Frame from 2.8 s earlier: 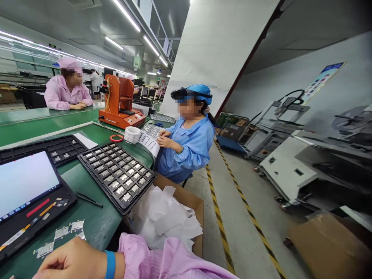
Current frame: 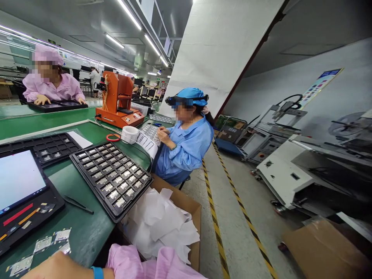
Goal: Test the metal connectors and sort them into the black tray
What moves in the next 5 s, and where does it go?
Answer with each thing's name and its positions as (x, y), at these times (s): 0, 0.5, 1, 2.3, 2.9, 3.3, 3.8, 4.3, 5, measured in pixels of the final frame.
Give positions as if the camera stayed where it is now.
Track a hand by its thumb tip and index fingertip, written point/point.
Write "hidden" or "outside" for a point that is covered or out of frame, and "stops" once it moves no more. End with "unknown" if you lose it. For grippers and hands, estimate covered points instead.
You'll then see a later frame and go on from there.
silver metal connector: hidden hidden outside outside outside outside (9, 265) stops
small dark test insert: hidden hidden hidden hidden hidden outside (31, 250) (21, 265) outside

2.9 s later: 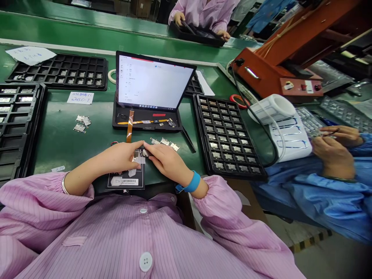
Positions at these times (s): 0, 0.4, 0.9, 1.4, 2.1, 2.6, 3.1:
silver metal connector: (145, 153) (149, 151) (156, 142) stops
silver metal connector: (87, 121) (87, 121) (87, 121) (87, 121) (123, 139) (153, 153) (159, 150)
small dark test insert: hidden (155, 149) (169, 145) (164, 148) (160, 153) (155, 153) (159, 152)
left hand: (141, 165)/(145, 148) (150, 151)/(149, 150) (147, 143)/(145, 143) (128, 128)/(135, 122) (106, 122)/(98, 120) (154, 153)/(150, 144) (154, 153)/(152, 148)
right hand: (152, 156)/(143, 143) (152, 154)/(151, 145) (171, 145)/(171, 150) (168, 147)/(168, 150) (163, 149)/(163, 151) (161, 149)/(163, 154) (159, 151)/(161, 155)

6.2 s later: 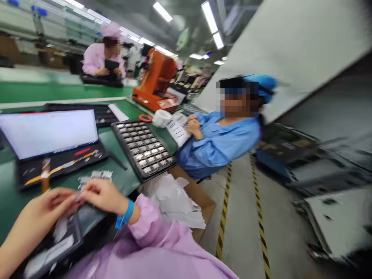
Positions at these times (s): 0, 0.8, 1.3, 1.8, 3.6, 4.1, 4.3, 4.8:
left hand: (81, 195)/(79, 195) (68, 196)/(61, 200) (68, 196)/(60, 200) (69, 195)/(60, 200) (80, 199)/(82, 194) unknown
right hand: (81, 194)/(85, 195) (81, 187)/(80, 186) (80, 187)/(78, 186) (80, 187)/(78, 186) (74, 194)/(80, 186) (71, 199)/(78, 189) (72, 206)/(76, 189) (83, 190)/(80, 185)

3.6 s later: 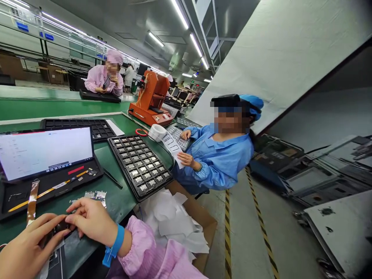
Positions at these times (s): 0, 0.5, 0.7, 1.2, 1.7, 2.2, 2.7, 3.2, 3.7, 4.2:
silver metal connector: hidden hidden hidden (66, 219) (61, 220) (57, 222) (59, 222) (56, 224) (41, 209) (48, 213)
small dark test insert: hidden hidden hidden hidden (68, 210) (66, 214) (64, 219) (69, 214) (74, 209) (75, 211)
right hand: (57, 225)/(65, 214) (53, 232)/(62, 217) (53, 240)/(60, 217) (68, 219)/(65, 212) (71, 208)/(72, 207) (65, 228)/(55, 227) (63, 223)/(59, 215) (61, 226)/(55, 217) (74, 206)/(79, 210) (75, 205)/(80, 205)

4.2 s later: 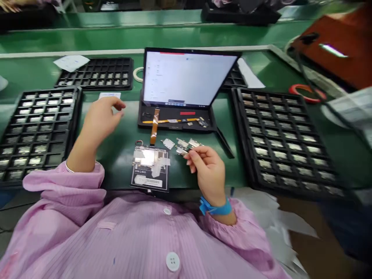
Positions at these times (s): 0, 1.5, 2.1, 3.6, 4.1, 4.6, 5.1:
silver metal connector: hidden (150, 153) (154, 148) (171, 154) (171, 162) (172, 154) (171, 154)
left hand: (124, 115)/(123, 111) (152, 156)/(150, 149) (155, 154)/(144, 148) (171, 159)/(170, 158) (170, 161)/(173, 164) (161, 154)/(159, 151) (161, 154)/(159, 151)
right hand: (189, 150)/(190, 152) (183, 153)/(184, 156) (183, 154)/(184, 156) (179, 155)/(181, 160) (173, 160)/(176, 165) (175, 149)/(178, 158) (174, 149)/(178, 158)

